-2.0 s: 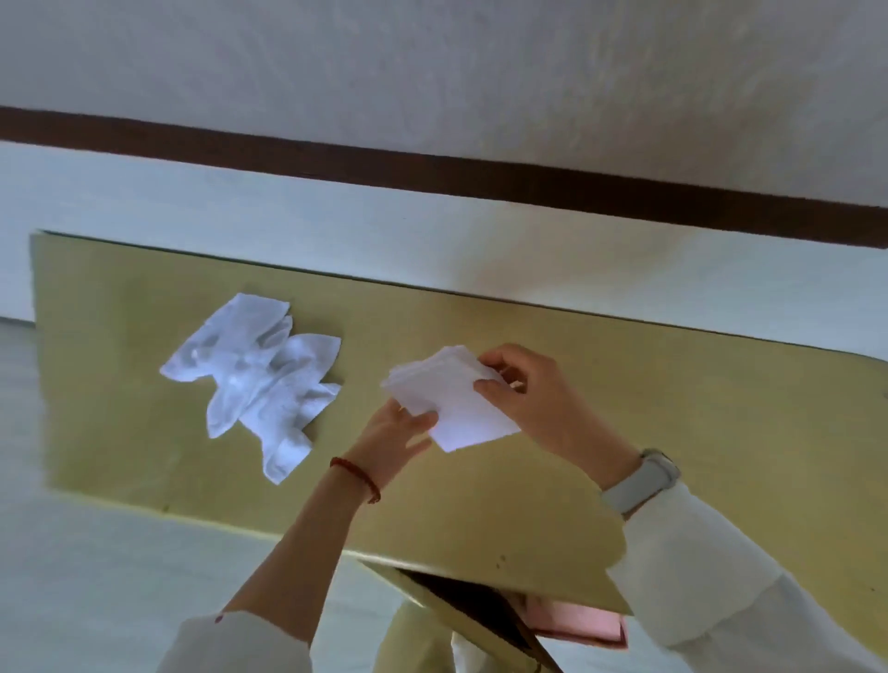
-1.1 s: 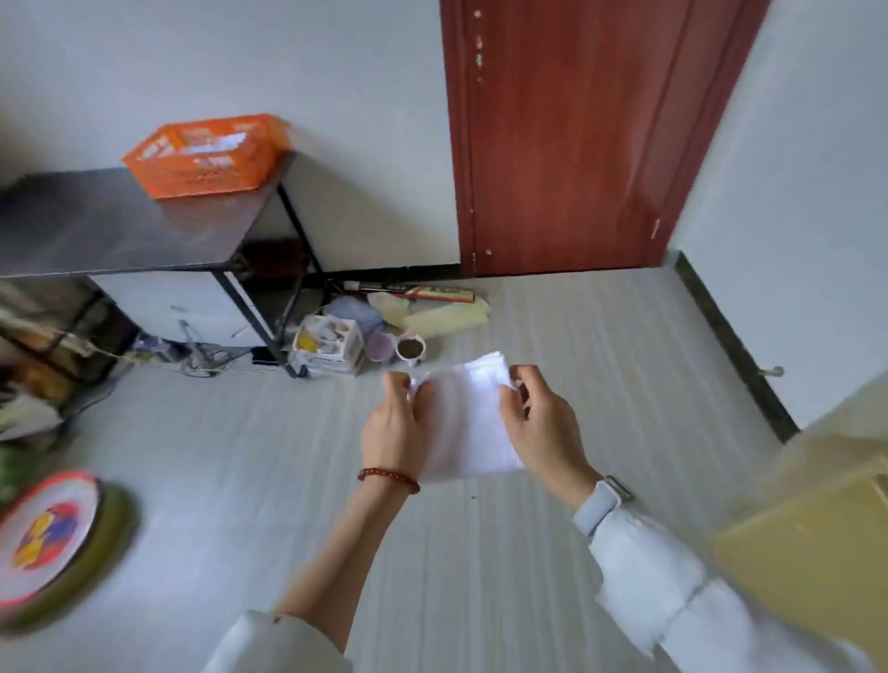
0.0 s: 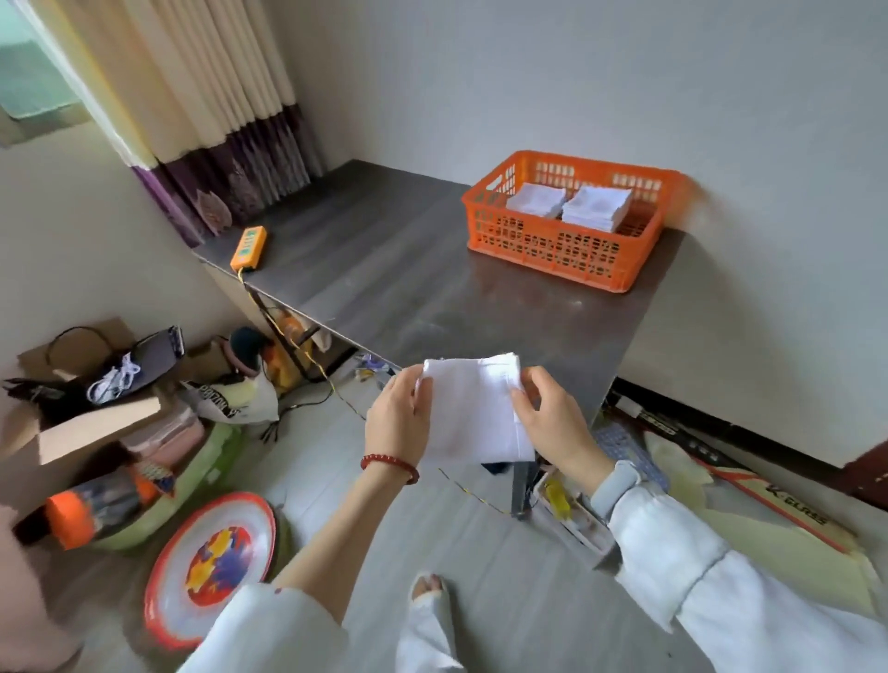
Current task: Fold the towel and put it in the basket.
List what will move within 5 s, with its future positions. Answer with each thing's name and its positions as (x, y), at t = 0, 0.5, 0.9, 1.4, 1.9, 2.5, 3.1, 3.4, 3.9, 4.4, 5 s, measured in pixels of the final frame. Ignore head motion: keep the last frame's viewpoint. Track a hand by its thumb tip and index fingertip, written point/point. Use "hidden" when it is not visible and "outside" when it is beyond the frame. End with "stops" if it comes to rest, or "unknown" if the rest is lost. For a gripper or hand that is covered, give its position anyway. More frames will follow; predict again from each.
small white towel: (475, 409) (511, 200) (538, 183) (539, 203) (536, 203) (517, 130) hidden hidden hidden hidden hidden
left hand: (422, 378)/(426, 370) (486, 171)/(496, 171) (521, 154)/(521, 160) (520, 183)/(524, 168) (534, 193)/(530, 181) (524, 103)/(530, 96) outside unknown
right hand: (511, 385)/(512, 390) (540, 181)/(535, 181) (560, 168)/(560, 172) (560, 187)/(568, 179) (538, 194)/(553, 182) (568, 104)/(563, 105) outside unknown

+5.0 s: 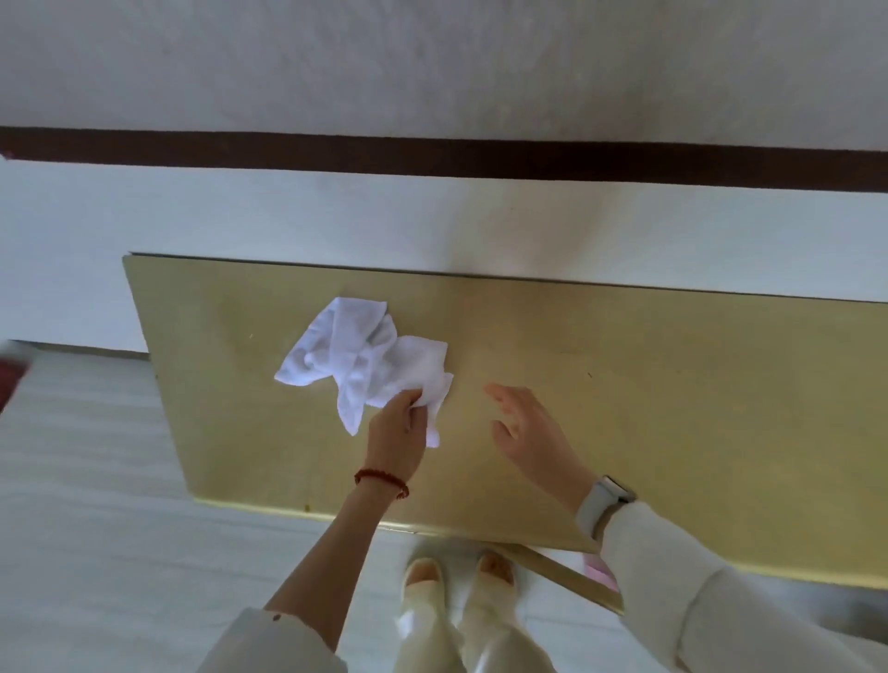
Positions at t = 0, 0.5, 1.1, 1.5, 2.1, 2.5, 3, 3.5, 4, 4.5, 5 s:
small white towel: (413, 377) (517, 349) (686, 249) (624, 386) (591, 455) (586, 452) (584, 452) (587, 452) (583, 452) stops
left hand: (416, 403)/(428, 406) (520, 251)/(518, 264) (593, 113)/(606, 113) (509, 391)/(529, 390) (532, 387)/(534, 387) (538, 370)/(542, 368) (526, 371)/(534, 370) (522, 378)/(533, 380) (568, 398)/(574, 398) (569, 384)/(573, 394) (555, 412)/(553, 394)
right hand: (492, 422)/(482, 390) (519, 274)/(502, 277) outside/(872, 209) (729, 485)/(721, 472) (707, 477)/(697, 474) (700, 455)/(693, 448) (697, 445)/(691, 439) (694, 435)/(687, 431) (621, 411)/(614, 413) (624, 397)/(611, 405) (598, 428)/(602, 406)

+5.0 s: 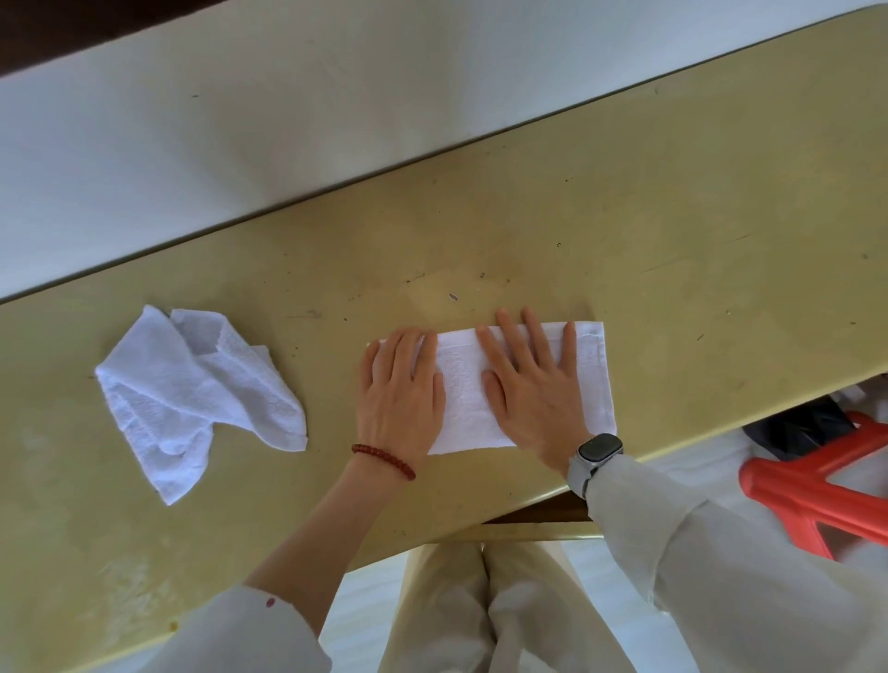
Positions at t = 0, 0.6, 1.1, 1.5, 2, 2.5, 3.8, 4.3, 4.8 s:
small white towel: (479, 390) (487, 391) (466, 374) (459, 334) (454, 323) (457, 323) (477, 352) (468, 336) (466, 332)
left hand: (430, 370)/(423, 342) (430, 390)/(413, 342) (446, 374)/(457, 346) (485, 446)/(464, 384) (447, 430)/(449, 400) (445, 439)/(456, 426) (440, 355)/(443, 355) (398, 294)/(405, 302) (395, 293)/(389, 278)
right hand: (487, 365)/(487, 329) (554, 358)/(552, 320) (596, 406)/(564, 372) (581, 421)/(553, 398) (560, 409)/(537, 401) (563, 411)/(549, 410) (535, 319)/(523, 302) (499, 255)/(488, 257) (505, 259)/(489, 245)

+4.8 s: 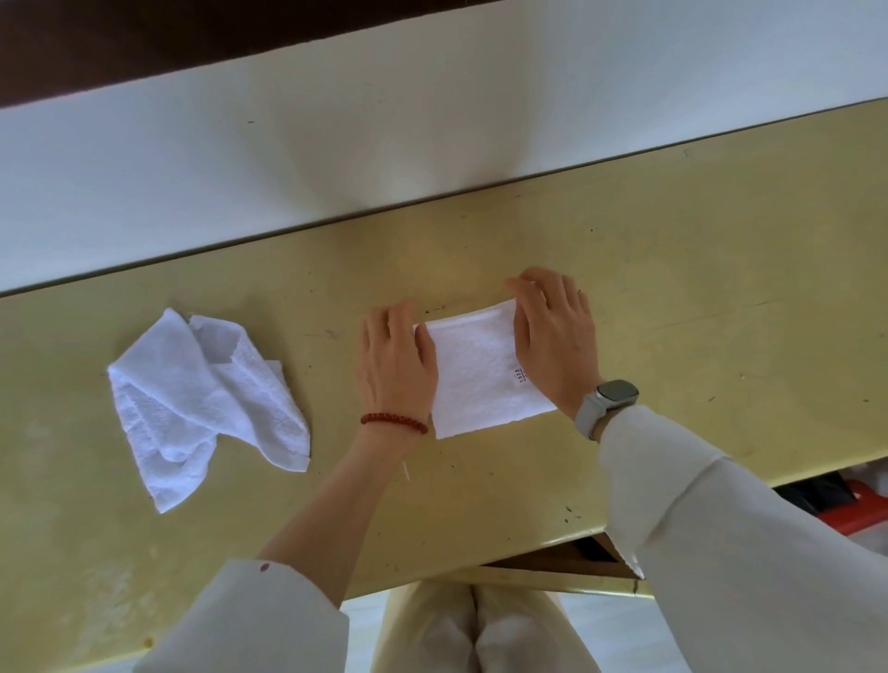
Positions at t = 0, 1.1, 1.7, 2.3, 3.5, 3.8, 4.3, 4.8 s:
small white towel: (481, 369) (480, 363) (409, 353) outside hidden hidden hidden hidden
left hand: (416, 323)/(411, 307) (466, 380)/(444, 331) (368, 421)/(328, 377) outside unknown
right hand: (528, 301)/(512, 285) (521, 346)/(531, 357) (411, 375)/(410, 371) outside unknown

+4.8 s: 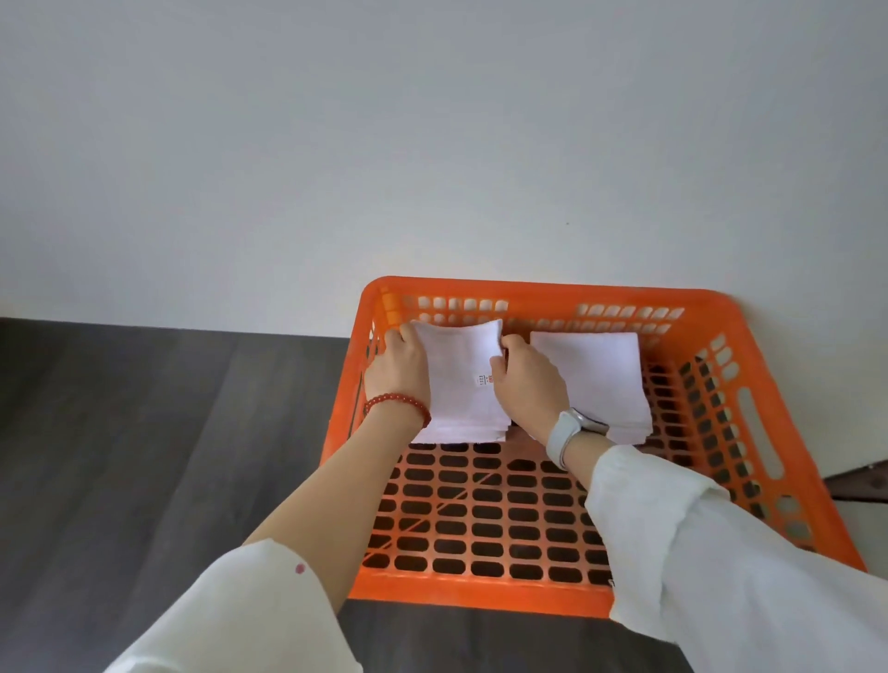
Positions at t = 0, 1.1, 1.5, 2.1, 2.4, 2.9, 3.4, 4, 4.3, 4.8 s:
small white towel: (459, 376) (463, 408) (463, 408) hidden hidden hidden hidden hidden hidden hidden
left hand: (402, 359)/(398, 330) outside/(499, 568) unknown
right hand: (497, 351)/(499, 342) outside/(755, 602) unknown

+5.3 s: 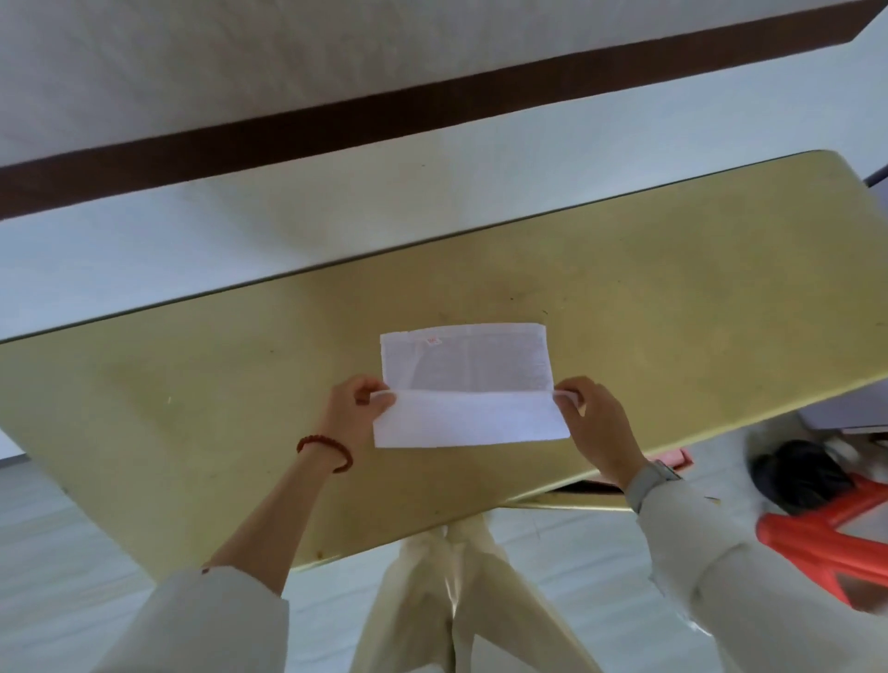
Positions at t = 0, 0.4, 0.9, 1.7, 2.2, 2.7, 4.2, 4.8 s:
small white towel: (468, 387) (471, 371) (464, 370) (466, 371) (461, 369) (464, 368) (419, 366) (421, 368)
left hand: (389, 396)/(388, 394) (382, 326)/(388, 321) (398, 329)/(404, 325) (424, 316)/(432, 324) (436, 375)/(429, 347) (424, 378)/(423, 349) (378, 392)/(369, 372) (373, 404)/(373, 382)
right hand: (562, 394)/(557, 392) (547, 318)/(542, 318) (512, 315)/(507, 310) (476, 315)/(475, 326) (467, 362)/(463, 340) (519, 350)/(521, 334) (428, 340)/(427, 348) (385, 356)/(387, 361)

